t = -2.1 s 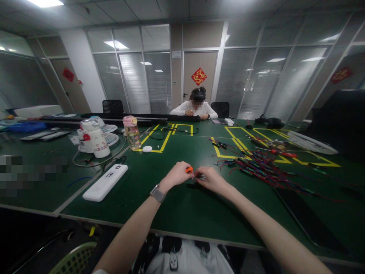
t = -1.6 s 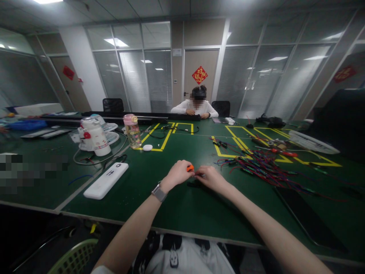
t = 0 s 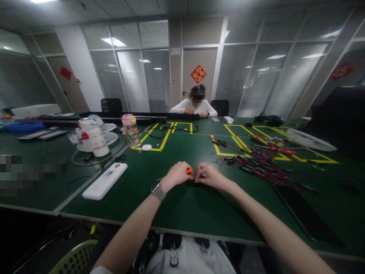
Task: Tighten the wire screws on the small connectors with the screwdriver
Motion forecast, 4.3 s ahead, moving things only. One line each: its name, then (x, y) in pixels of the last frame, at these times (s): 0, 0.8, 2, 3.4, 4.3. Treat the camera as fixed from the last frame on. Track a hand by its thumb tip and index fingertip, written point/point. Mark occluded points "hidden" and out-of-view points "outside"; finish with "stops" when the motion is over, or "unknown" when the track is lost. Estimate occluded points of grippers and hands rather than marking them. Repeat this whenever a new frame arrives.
orange-handled screwdriver: (189, 171) (189, 173) (190, 175) (183, 157) (187, 161)
small connector with wires: (193, 180) (196, 181) (197, 179) (204, 149) (210, 141)
left hand: (193, 179)/(192, 176) (192, 180)/(193, 179) (192, 183)/(193, 177) (187, 157)/(191, 155) (191, 160)/(195, 159)
right hand: (196, 181)/(196, 181) (202, 168)/(199, 170) (198, 184)/(194, 180) (206, 151)/(205, 151) (212, 143)/(214, 143)

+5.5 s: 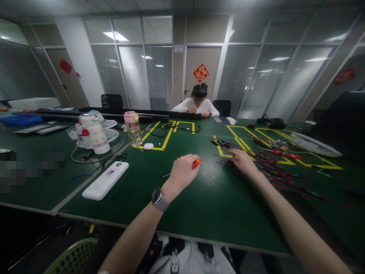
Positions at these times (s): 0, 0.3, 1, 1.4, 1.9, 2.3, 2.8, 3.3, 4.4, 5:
orange-handled screwdriver: (195, 164) (195, 164) (196, 165) (197, 165) (192, 155) (193, 159) (193, 160) (195, 162) (203, 158) (198, 162)
small connector with wires: (227, 162) (227, 162) (233, 163) (238, 151) (198, 175) (192, 181) (193, 180) (194, 181) (196, 183) (196, 183)
left hand: (198, 164)/(201, 163) (198, 164)/(201, 163) (198, 165)/(202, 164) (198, 165)/(201, 164) (197, 154)/(198, 149) (195, 150)/(194, 143) (196, 152)/(196, 145) (198, 154)/(200, 147) (207, 155)/(212, 152) (202, 153)/(206, 151)
right hand: (232, 155)/(226, 153) (238, 159)/(231, 157) (239, 162)/(235, 162) (241, 153)/(237, 151) (200, 174)/(196, 174) (195, 182)/(192, 179) (197, 183)/(194, 182) (196, 183)/(194, 181) (198, 187)/(195, 184) (211, 226)/(200, 189)

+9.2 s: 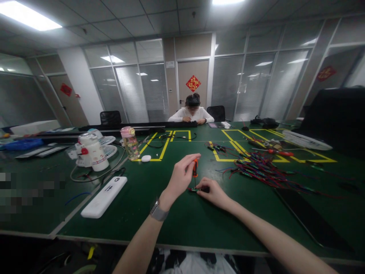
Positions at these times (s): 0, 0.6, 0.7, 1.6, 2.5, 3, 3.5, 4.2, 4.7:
left hand: (194, 162)/(202, 156) (191, 162)/(197, 156) (191, 163)/(196, 157) (189, 162)/(192, 154) (194, 165)/(195, 160) (192, 164)/(195, 157) (193, 164)/(195, 154) (194, 164)/(195, 160) (193, 164)/(195, 160)

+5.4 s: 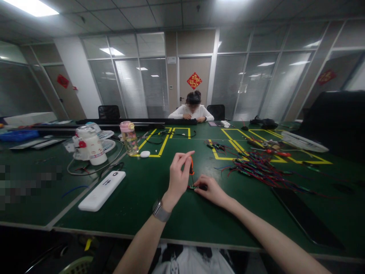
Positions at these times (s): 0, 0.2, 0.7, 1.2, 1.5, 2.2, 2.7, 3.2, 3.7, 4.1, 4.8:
left hand: (191, 160)/(194, 152) (191, 160)/(195, 150) (192, 160)/(195, 151) (191, 159)/(193, 151) (190, 160)/(193, 149) (198, 164)/(199, 156) (194, 162)/(197, 152) (193, 161)/(196, 152) (195, 162)/(198, 154) (194, 161)/(197, 150) (197, 164)/(199, 158)

